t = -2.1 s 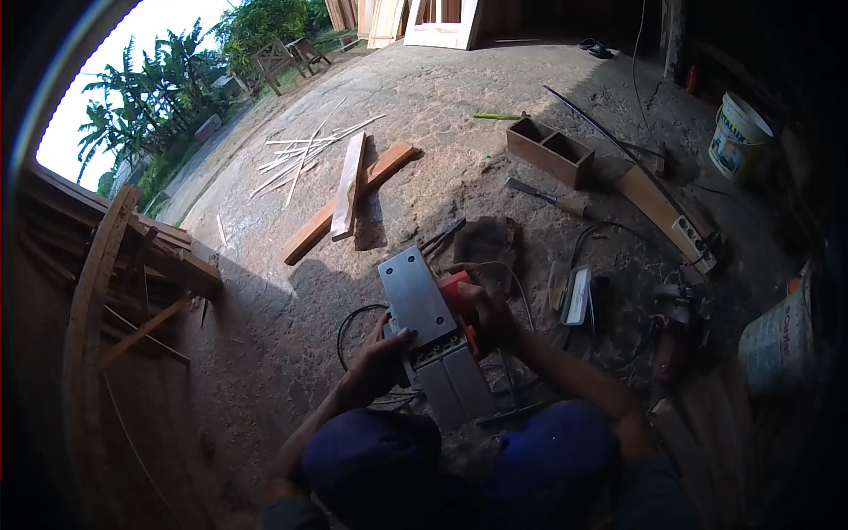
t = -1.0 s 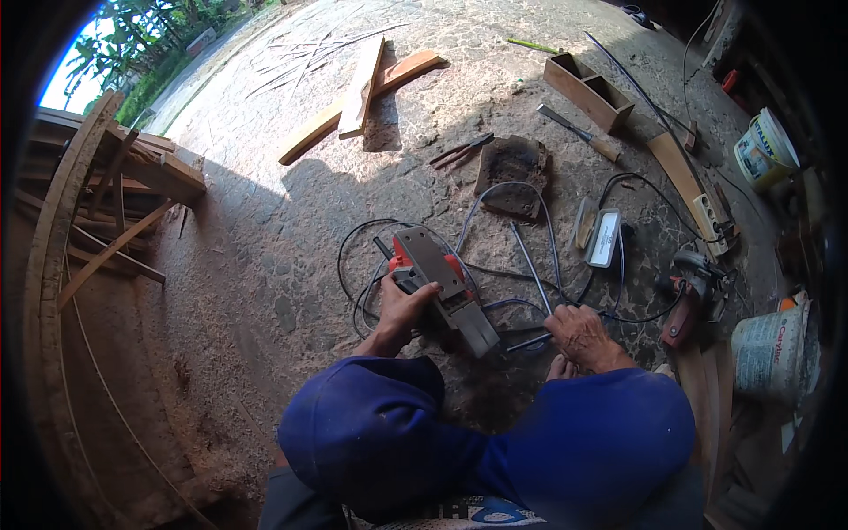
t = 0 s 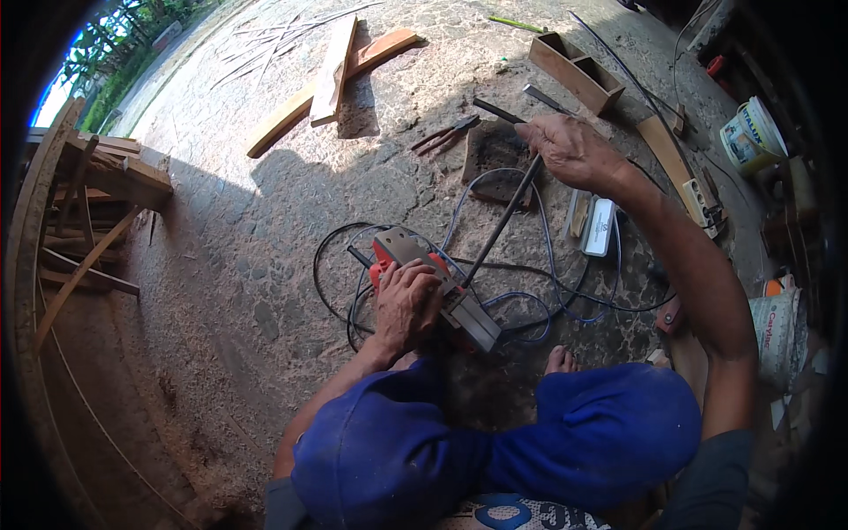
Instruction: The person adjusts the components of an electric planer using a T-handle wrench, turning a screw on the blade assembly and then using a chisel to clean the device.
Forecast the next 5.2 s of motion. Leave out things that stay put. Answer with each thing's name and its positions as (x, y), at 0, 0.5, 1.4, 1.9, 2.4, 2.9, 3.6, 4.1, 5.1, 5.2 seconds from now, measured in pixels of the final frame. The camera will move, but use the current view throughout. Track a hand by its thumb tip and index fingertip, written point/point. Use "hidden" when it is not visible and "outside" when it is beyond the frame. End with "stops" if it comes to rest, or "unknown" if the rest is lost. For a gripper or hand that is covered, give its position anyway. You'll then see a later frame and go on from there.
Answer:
metal T-handle wrench: (510, 212) (500, 221) (520, 233) (526, 226) (513, 225) (511, 230) (502, 227) (511, 233) (521, 242) (522, 243)
left hand: (437, 298)/(437, 280) (455, 332)/(435, 311) (451, 325)/(439, 310) (464, 325)/(448, 307) (460, 317)/(442, 308) (455, 319)/(439, 308) (447, 318)/(433, 307) (451, 320)/(435, 307) stops
right hand: (515, 125)/(542, 149) (507, 137)/(535, 161) (551, 161)/(556, 181) (560, 153)/(564, 173) (530, 151)/(554, 162) (532, 152)/(551, 168) (518, 155)/(526, 160) (549, 190)/(536, 190) (566, 176)/(570, 195) (566, 176)/(570, 195)

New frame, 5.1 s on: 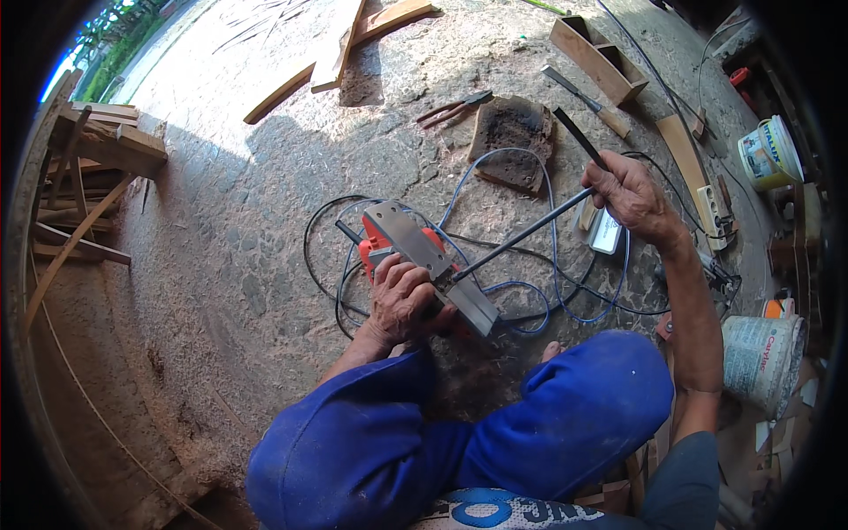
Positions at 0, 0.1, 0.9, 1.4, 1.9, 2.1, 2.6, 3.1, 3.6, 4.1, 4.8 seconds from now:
metal T-handle wrench: (529, 232) (529, 233) (519, 216) (514, 223) (508, 221) (506, 219) (506, 218) (507, 223) (509, 217) (516, 209) (511, 215)
right hand: (587, 167)/(588, 188) (586, 168)/(587, 189) (557, 140)/(569, 162) (544, 132)/(565, 151) (547, 131)/(559, 144) (546, 131)/(556, 142) (542, 137)/(550, 145) (571, 176)/(557, 181) (559, 163)/(550, 166) (584, 137)/(577, 163) (561, 137)/(559, 161)

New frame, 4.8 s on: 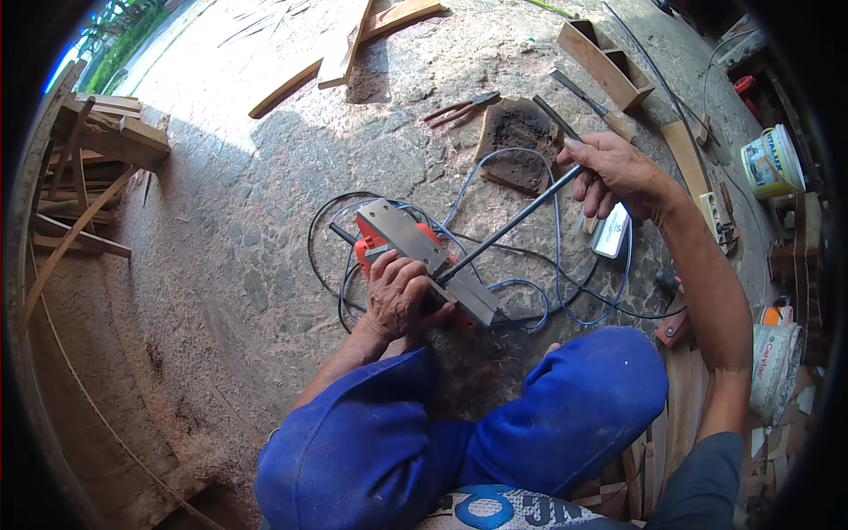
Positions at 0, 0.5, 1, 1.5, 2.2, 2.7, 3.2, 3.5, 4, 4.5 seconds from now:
metal T-handle wrench: (518, 217) (509, 215) (509, 216) (510, 211) (511, 214) (513, 216) (514, 215) (515, 214) (519, 193) (492, 224)
left hand: (448, 304)/(428, 284) (446, 303)/(428, 283) (446, 305)/(429, 288) (442, 303)/(425, 283) (443, 303)/(426, 283) (444, 303)/(428, 282) (443, 304)/(427, 283) (444, 304)/(427, 283) (438, 295)/(365, 255) (410, 273)/(365, 243)
right hand: (570, 141)/(567, 165) (554, 133)/(568, 158) (553, 133)/(569, 149) (546, 135)/(562, 150) (553, 152)/(541, 149) (559, 159)/(547, 153) (555, 148)/(545, 154) (556, 148)/(548, 157) (579, 188)/(567, 198) (540, 249)/(539, 256)

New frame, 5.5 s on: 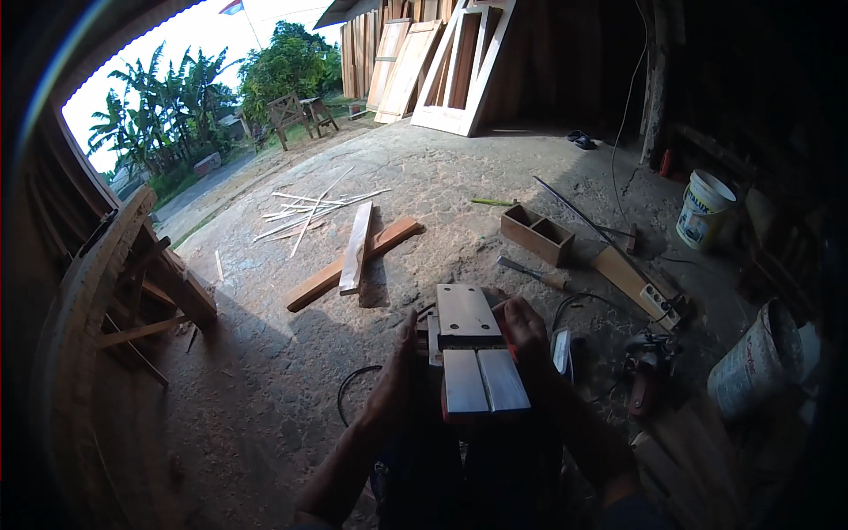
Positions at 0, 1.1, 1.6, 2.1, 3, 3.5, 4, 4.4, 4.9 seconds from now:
red and silver electric planer: (473, 346) (469, 363) (469, 363) (469, 359) stops
left hand: (406, 325)/(416, 317) (415, 354)/(419, 356) (416, 353)/(423, 355) (416, 349)/(425, 352) (428, 357)/(425, 354) stops
right hand: (508, 305)/(492, 317) (506, 345)/(503, 345) (504, 346)/(499, 346) (502, 341)/(500, 346) stops

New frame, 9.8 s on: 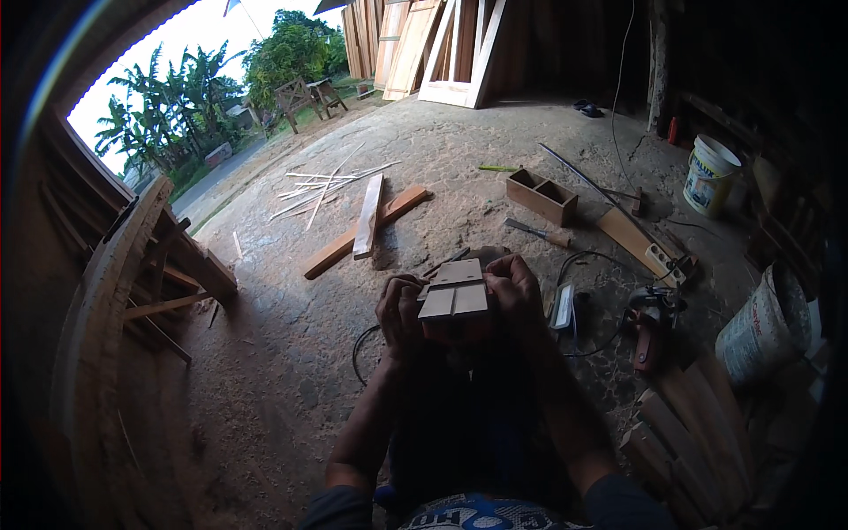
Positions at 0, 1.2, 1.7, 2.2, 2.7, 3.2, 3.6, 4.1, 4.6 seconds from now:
red and silver electric planer: (456, 295) (447, 306) (462, 300) (461, 292) (462, 294) (462, 303) (471, 314) stops
metal T-handle wrench: hidden hidden hidden hidden (573, 369) (560, 271) (550, 182) (472, 182) (462, 187)
left hand: (406, 289)/(417, 291) (395, 301)/(412, 303) (408, 293)/(420, 296) (409, 287)/(419, 291) (409, 288)/(420, 291) (413, 305)/(418, 306) (429, 318)/(424, 322) stops
right hand: (494, 275)/(490, 273) (512, 325)/(512, 327) (500, 353)/(502, 354) (501, 349)/(502, 353) (530, 334)/(527, 342) (602, 251)/(608, 261) (582, 38)/(598, 58) (418, 70)/(445, 77) (398, 76)/(411, 77)

